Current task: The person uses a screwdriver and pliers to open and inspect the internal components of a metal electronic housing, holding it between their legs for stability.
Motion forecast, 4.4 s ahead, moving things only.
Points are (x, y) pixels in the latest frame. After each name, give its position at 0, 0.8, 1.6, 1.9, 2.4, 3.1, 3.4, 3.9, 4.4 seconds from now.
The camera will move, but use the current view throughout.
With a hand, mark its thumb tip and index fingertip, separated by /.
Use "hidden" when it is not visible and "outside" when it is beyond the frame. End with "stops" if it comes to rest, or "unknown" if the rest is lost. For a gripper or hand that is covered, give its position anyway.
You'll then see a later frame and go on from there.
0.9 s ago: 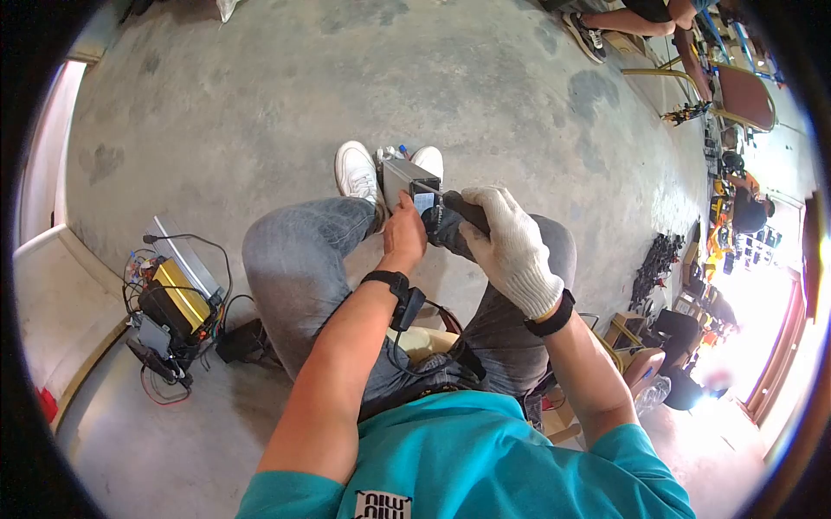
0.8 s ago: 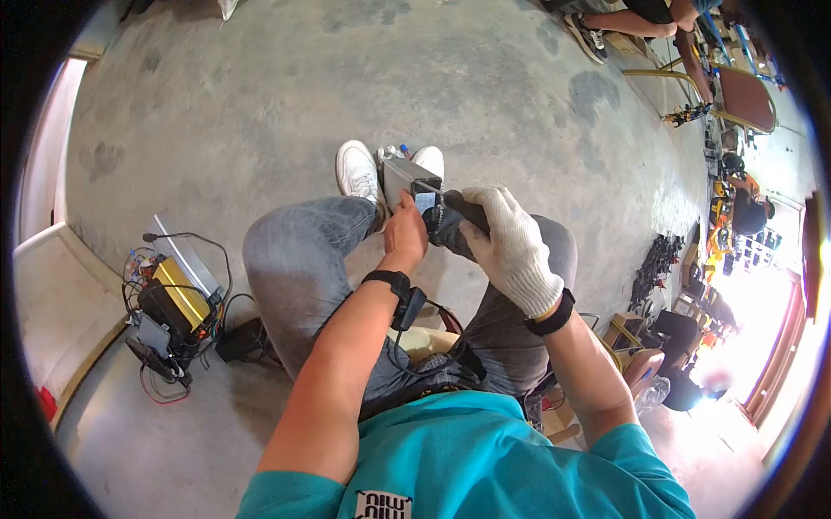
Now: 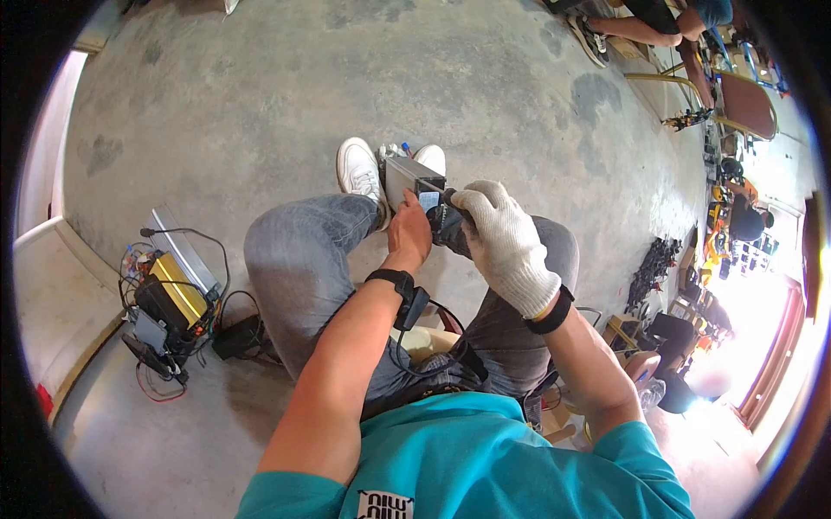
black and red screwdriver: (458, 204) (455, 202) (453, 196) (452, 196) (444, 199) (441, 198) (440, 187) (454, 191) (435, 191)
left hand: (418, 228)/(398, 190) (415, 214)/(402, 191) (418, 216)/(402, 187) (416, 214)/(402, 188) (418, 215)/(404, 188) (416, 213)/(401, 189) stops
right hand: (469, 222)/(460, 198) (452, 221)/(462, 186) (461, 214)/(467, 178) (461, 207)/(466, 174) (463, 217)/(448, 192) (453, 219)/(448, 198) (443, 201)/(447, 186) (445, 205)/(442, 200) (436, 196)/(439, 192)

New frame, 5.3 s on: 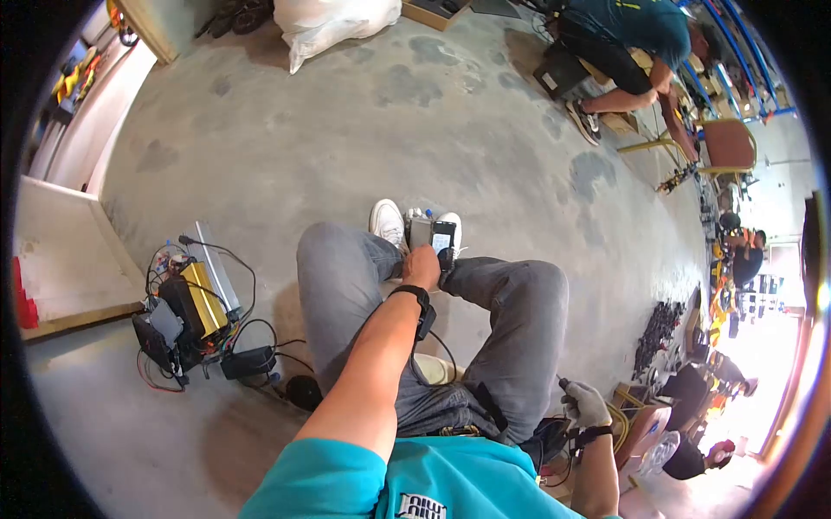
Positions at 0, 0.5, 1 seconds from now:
left hand: (429, 259)/(428, 259) (424, 256)/(420, 251) (416, 253)/(417, 207)
right hand: (572, 383)/(566, 382) (550, 395)/(543, 395) (519, 391)/(514, 390)

